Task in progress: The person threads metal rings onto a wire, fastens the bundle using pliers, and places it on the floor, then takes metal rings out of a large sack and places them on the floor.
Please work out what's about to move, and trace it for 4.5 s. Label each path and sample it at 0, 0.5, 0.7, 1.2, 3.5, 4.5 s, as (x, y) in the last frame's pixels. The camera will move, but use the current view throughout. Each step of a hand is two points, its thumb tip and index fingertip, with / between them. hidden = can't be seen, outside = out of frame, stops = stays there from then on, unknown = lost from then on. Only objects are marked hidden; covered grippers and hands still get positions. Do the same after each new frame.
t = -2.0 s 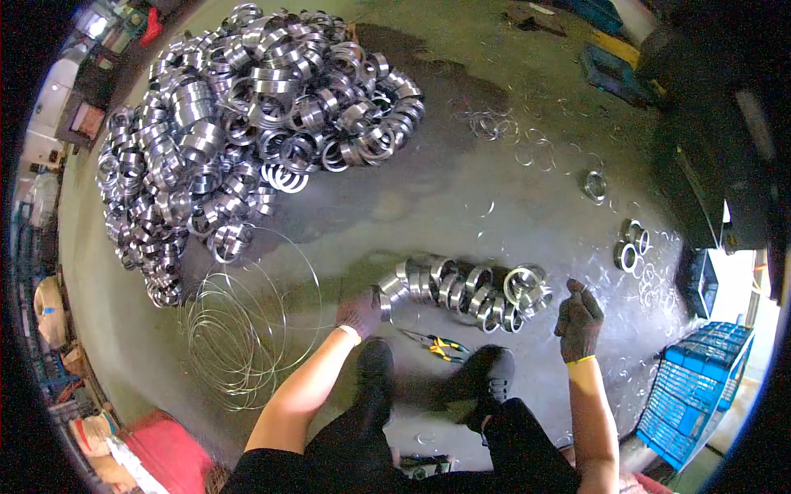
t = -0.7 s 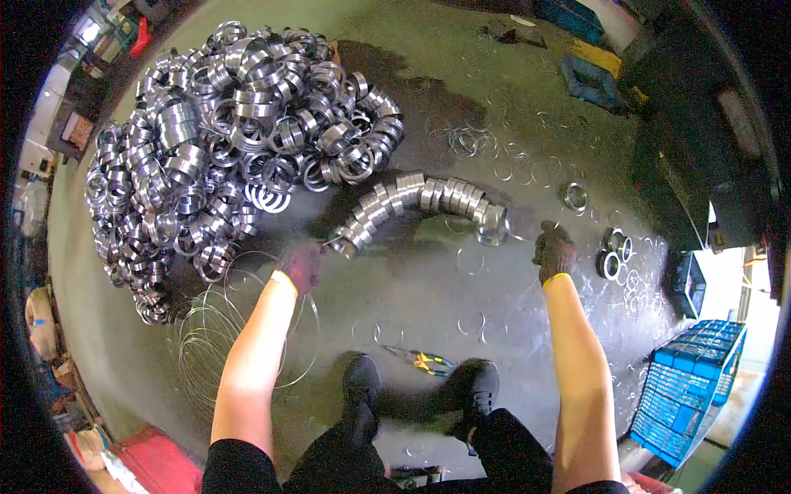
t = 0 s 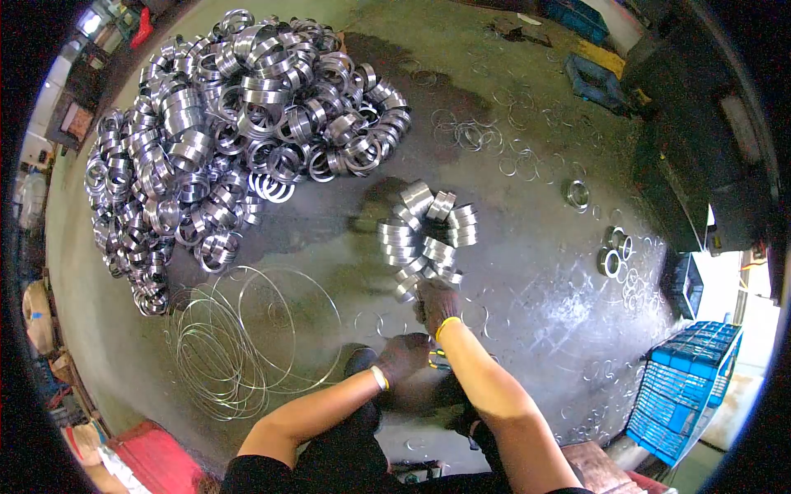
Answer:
left hand: (428, 351)/(427, 348) (434, 314)/(439, 303) (429, 300)/(431, 303) (440, 303)/(429, 302) (408, 321)/(415, 321) (424, 318)/(416, 317)
right hand: (416, 285)/(416, 288) (439, 309)/(435, 293) (450, 306)/(445, 299) (391, 337)/(390, 327) (425, 313)/(422, 310) (406, 328)/(405, 322)

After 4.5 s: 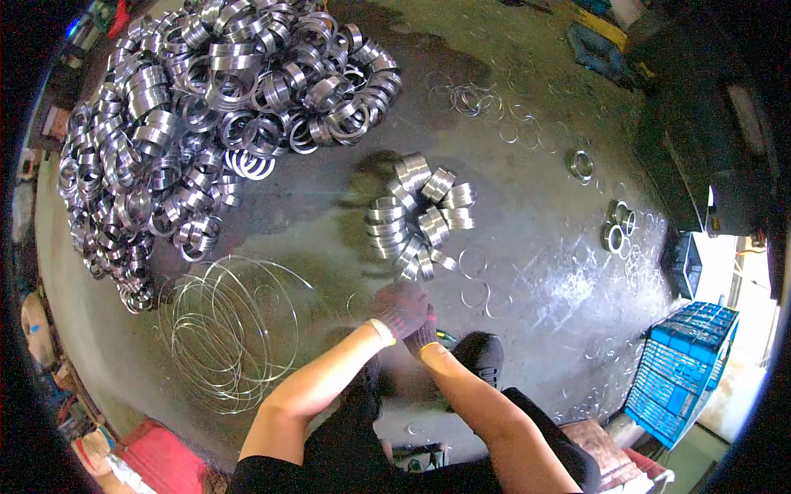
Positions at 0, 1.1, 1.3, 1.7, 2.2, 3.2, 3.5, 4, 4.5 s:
yellow-handled pliers: (445, 337) (433, 336) (436, 341) (422, 322) (403, 310) (421, 310) (407, 327) (461, 323) (452, 268)
left hand: (423, 301)/(413, 300) (389, 303)/(395, 302) (379, 312)/(383, 309) (377, 316)/(383, 313) (377, 315)/(385, 313) (375, 322)/(376, 318) (394, 302)/(401, 294) (415, 297)/(415, 300) (405, 287)/(402, 282)
right hand: (403, 311)/(402, 304) (436, 353)/(442, 344) (440, 353)/(438, 347) (428, 340)/(424, 335) (408, 328)/(409, 329) (412, 330)/(426, 329) (404, 348)/(410, 344) (456, 345)/(460, 336) (473, 273)/(475, 256)

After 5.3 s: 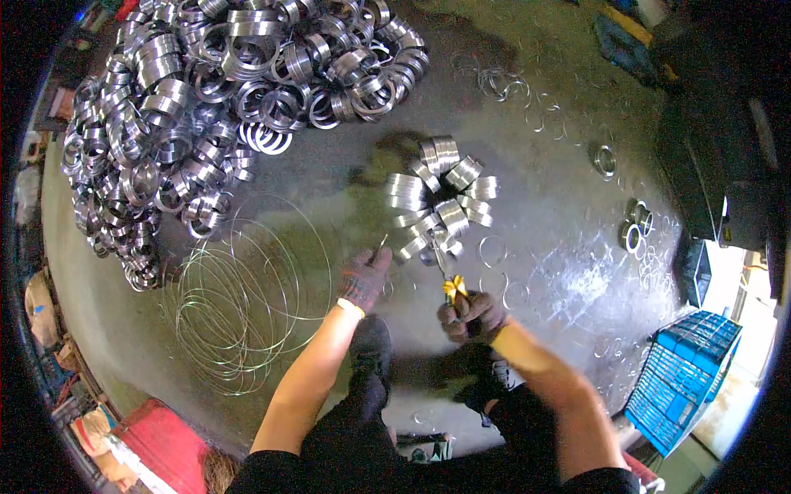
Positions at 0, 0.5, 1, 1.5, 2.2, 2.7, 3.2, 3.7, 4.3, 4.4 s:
bundle of metal rings on wire: (440, 199) (440, 199) (438, 199) (466, 367) (405, 58) (436, 86) stops
yellow-handled pliers: (452, 285) (447, 310) (448, 336) stops
coil of thin wire: (242, 304) (242, 307) (223, 304) (210, 311) (193, 298) (198, 332) hidden outside (220, 482) (225, 484)
left hand: (386, 251)/(383, 265) (386, 250)/(388, 260) (415, 258)/(409, 255) (447, 361)/(443, 347) (393, 54)/(380, 53) (328, 150)/(324, 152) unknown
right hand: (470, 309)/(455, 303) (450, 323)/(459, 303) (448, 254)/(450, 259) (502, 355)/(506, 353) (430, 111)/(447, 99) (591, 360)/(585, 349) outside outside outside/(505, 492) outside/(495, 482)

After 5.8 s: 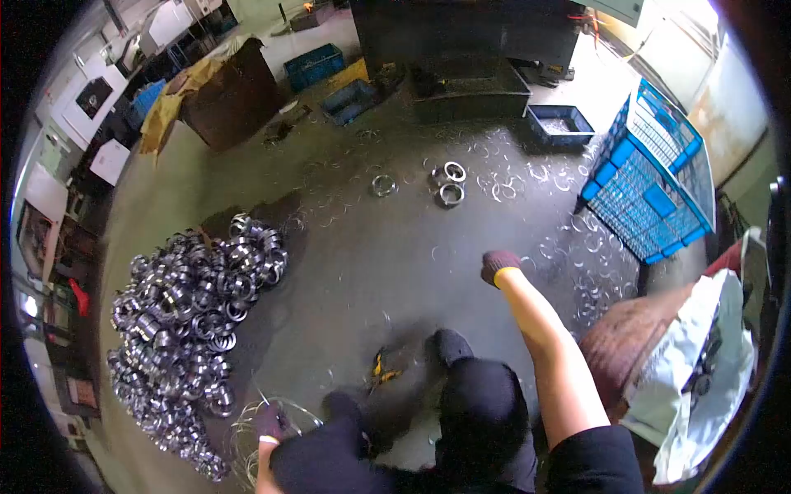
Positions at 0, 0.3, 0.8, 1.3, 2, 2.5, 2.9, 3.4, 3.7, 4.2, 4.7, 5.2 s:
coil of thin wire: (260, 438) (256, 403) (269, 372) (264, 376) (264, 378) (266, 411) (274, 450) hidden hidden hidden hidden hidden
small group of metal rings: (449, 183) (449, 183) (448, 180) (417, 220) (388, 249) stops
single metal ring: (382, 185) (382, 185) (382, 185) (382, 185) (386, 190) (405, 255) (408, 263) stops
large white sack: (692, 370) (692, 370) (692, 370) (692, 370) (692, 370) (692, 370) (692, 370) (692, 370) (699, 381) (693, 386) (693, 389) (688, 386)
left hand: (276, 409)/(275, 407) (287, 377)/(289, 383) (295, 372)/(300, 375) (299, 378)/(302, 378) (295, 370)/(300, 373) (304, 397)/(306, 401) (319, 408)/(320, 408) (296, 424)/(292, 419) (283, 368)/(282, 349) (639, 417)/(642, 401) (700, 434)/(712, 427) (676, 441)/(683, 435)
right hand: (489, 268)/(489, 266) (472, 221)/(475, 217) (438, 183)/(435, 168) (413, 218)/(406, 202) (385, 192)/(383, 184) (400, 253)/(397, 249) (439, 271)/(441, 267) (728, 368)/(726, 361) (698, 436)/(697, 427) (649, 478)/(659, 469) (651, 474)/(661, 462) (654, 476)/(662, 459)

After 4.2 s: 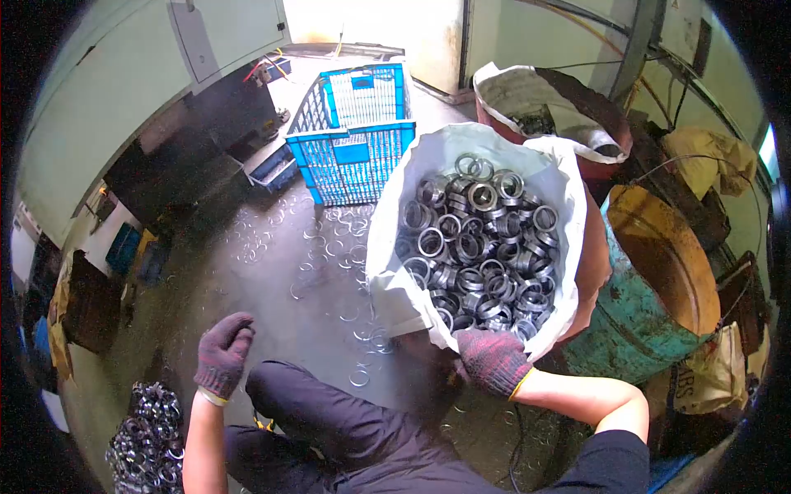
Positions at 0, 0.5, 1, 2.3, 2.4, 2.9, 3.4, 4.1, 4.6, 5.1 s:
left hand: (247, 332)/(247, 320) (406, 288)/(417, 267) (429, 311)/(431, 300) (404, 301)/(419, 284) (401, 300)/(414, 283) (327, 233)/(331, 225) (333, 238)/(338, 230) (331, 236)/(335, 228) (324, 235)/(327, 232) (331, 238)/(335, 238)
right hand: (456, 363)/(467, 346) (460, 357)/(461, 338) (453, 358)/(454, 336) (444, 304)/(454, 303) (443, 294)/(453, 296) (461, 267)/(465, 269) (445, 303)/(452, 304) (418, 149)/(421, 161) (370, 120)/(376, 118) (417, 215)/(431, 209)

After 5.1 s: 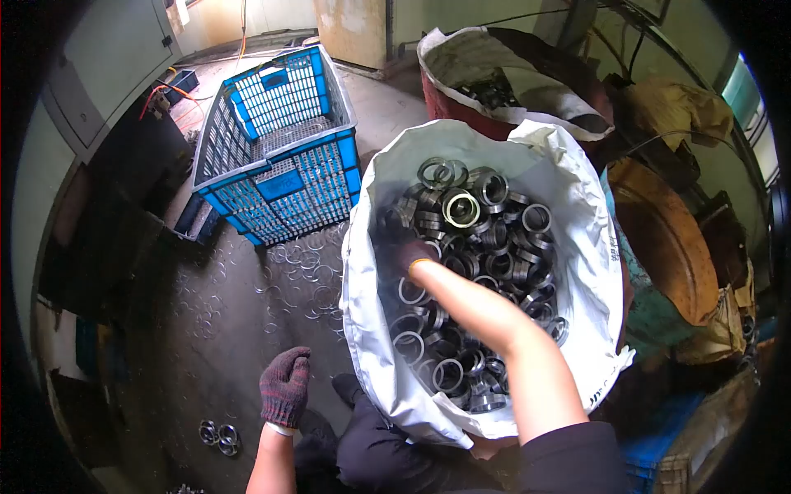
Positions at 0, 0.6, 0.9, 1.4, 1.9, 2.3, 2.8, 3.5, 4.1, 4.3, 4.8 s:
handful of metal rings: hidden hidden (409, 250) (484, 273) (456, 331) (242, 429) (255, 406) (263, 445) stops
left hand: (302, 361)/(305, 353) (304, 356)/(305, 347) (295, 357)/(297, 348) (307, 355)/(311, 344) (372, 438)/(317, 362) (189, 477)/(189, 467) outside (209, 470)/(213, 466) (188, 333)/(161, 316) (217, 351)/(195, 323) (236, 375)/(221, 352)
right hand: (385, 252)/(398, 236) (386, 251)/(390, 229) (394, 260)/(401, 253) (481, 258)/(462, 260) (434, 358)/(404, 331) (246, 424)/(224, 390) (245, 405)/(250, 396) (207, 368)/(210, 354) (431, 259)/(425, 233) (462, 248)/(466, 231) (391, 216)/(390, 201)

